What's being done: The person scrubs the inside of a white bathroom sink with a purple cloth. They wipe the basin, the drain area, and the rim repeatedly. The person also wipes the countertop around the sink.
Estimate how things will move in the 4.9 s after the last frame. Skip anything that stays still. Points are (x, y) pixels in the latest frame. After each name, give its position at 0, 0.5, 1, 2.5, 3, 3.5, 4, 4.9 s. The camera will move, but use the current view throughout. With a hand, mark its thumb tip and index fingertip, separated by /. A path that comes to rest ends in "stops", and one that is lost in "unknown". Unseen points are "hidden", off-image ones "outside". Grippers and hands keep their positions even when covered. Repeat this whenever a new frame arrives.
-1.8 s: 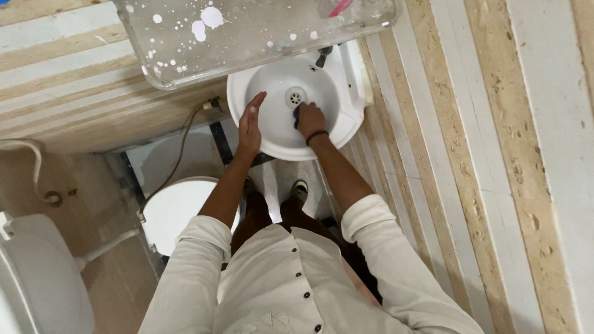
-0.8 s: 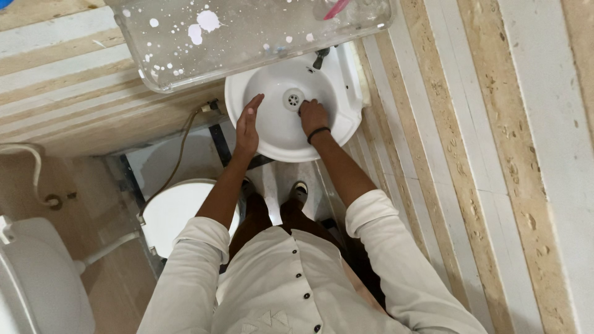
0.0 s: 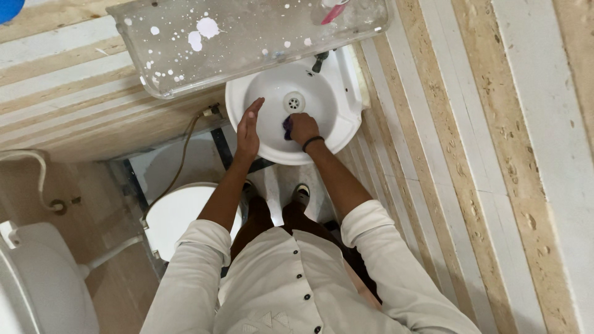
purple cloth: (288, 127) (284, 130) (300, 122) (290, 129) (306, 100) (293, 128) (276, 130) (289, 93)
right hand: (291, 131)/(293, 125) (287, 132)/(288, 128) (304, 123)/(306, 120) (293, 132)/(292, 126) (306, 111)/(308, 103) (295, 134)/(298, 125) (280, 132)/(278, 128) (296, 96)/(293, 97)

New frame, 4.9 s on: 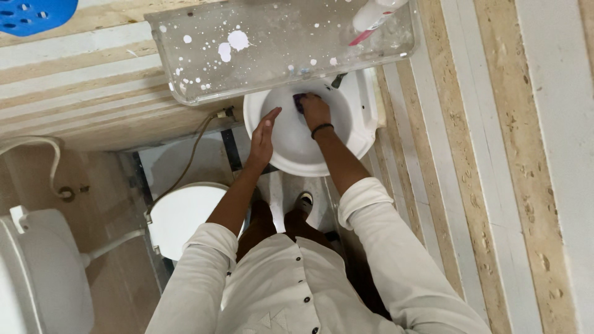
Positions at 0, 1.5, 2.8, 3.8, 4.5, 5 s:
purple cloth: (300, 101) (314, 109) (301, 122) (309, 106) (307, 116) (313, 109)
right hand: (306, 105)/(304, 105) (321, 114)/(317, 107) (308, 131)/(309, 127) (311, 116)/(304, 108) (306, 126)/(306, 127) (317, 117)/(318, 110)

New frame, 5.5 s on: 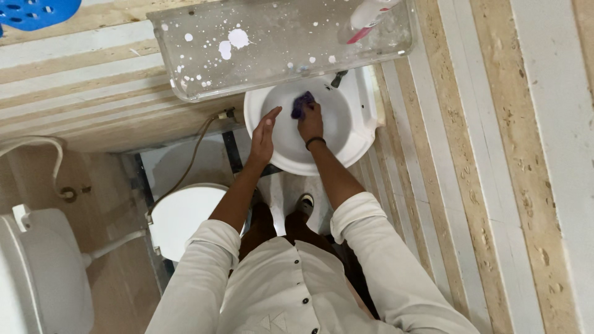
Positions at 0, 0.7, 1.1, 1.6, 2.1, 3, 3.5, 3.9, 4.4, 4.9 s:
purple cloth: (302, 104) (281, 133) (279, 124) (286, 106) (281, 126) (310, 131) (323, 112) (322, 121) stops
right hand: (302, 119)/(302, 106) (285, 142)/(280, 131) (279, 128)/(277, 122) (282, 118)/(286, 101) (278, 131)/(279, 126) (313, 134)/(314, 134) (322, 122)/(322, 122) (319, 130)/(319, 131) (312, 136)/(312, 138) (317, 133)/(318, 133)

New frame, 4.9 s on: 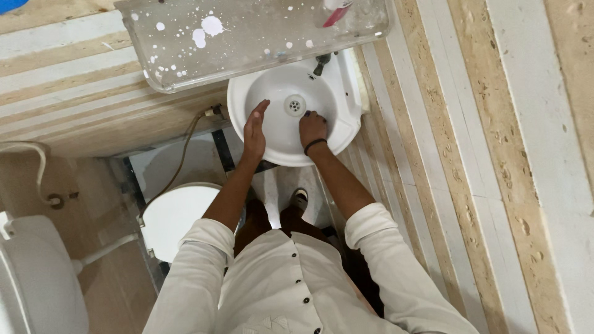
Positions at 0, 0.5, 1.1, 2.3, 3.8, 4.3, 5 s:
purple cloth: (309, 114) (308, 100) (289, 96) (287, 116) (277, 102) (270, 120) (274, 130)
right hand: (308, 125)/(310, 125) (310, 110)/(311, 110) (291, 104)/(290, 95) (291, 121)/(288, 109) (273, 115)/(276, 97) (272, 128)/(268, 121) (280, 136)/(272, 127)

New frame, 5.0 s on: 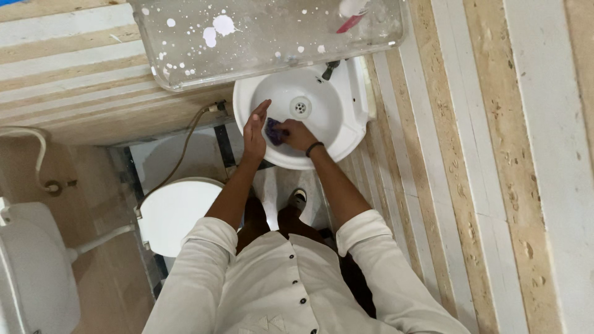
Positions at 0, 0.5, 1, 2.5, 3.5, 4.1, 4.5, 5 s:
purple cloth: (275, 131) (273, 106) (274, 110) (274, 131) (255, 141) (248, 105) (254, 95) (247, 103)
left hand: (254, 115)/(266, 102) (256, 114)/(269, 102) (255, 115)/(268, 103) (255, 116)/(267, 104) (223, 127)/(235, 110) (208, 120)/(220, 104) stops
right hand: (281, 137)/(273, 128) (271, 122)/(268, 108) (271, 122)/(270, 112) (282, 138)/(269, 128) (265, 150)/(254, 140) (256, 125)/(242, 102) (259, 102)/(250, 86) (258, 127)/(240, 100)

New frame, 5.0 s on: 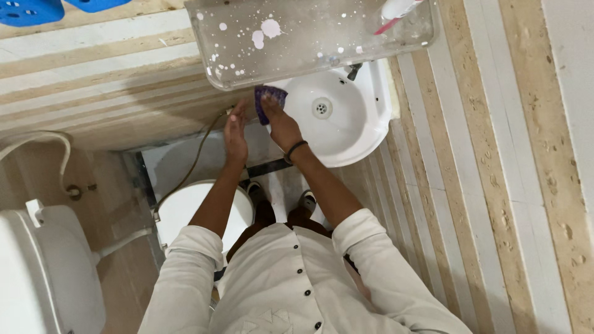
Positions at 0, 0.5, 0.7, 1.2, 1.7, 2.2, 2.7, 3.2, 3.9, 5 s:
purple cloth: (269, 102) (272, 122) (274, 126) (286, 141) (303, 147) (328, 138) (342, 130) (348, 123) (351, 116) (350, 114)
left hand: (231, 116)/(241, 101) (236, 124)/(245, 109) (239, 128)/(248, 112) (251, 136)/(260, 118) (269, 131)/(279, 114) (280, 131)/(289, 116) (290, 126)/(299, 113) (295, 122)/(304, 108) (300, 115)/(309, 102) (296, 116)/(306, 104)
right hand: (279, 125)/(262, 99) (285, 140)/(266, 117) (288, 143)/(269, 122) (296, 155)/(285, 135) (308, 159)/(302, 140) (324, 156)/(326, 134) (334, 147)/(343, 126) (339, 137)/(347, 117) (345, 130)/(350, 109) (344, 129)/(348, 108)

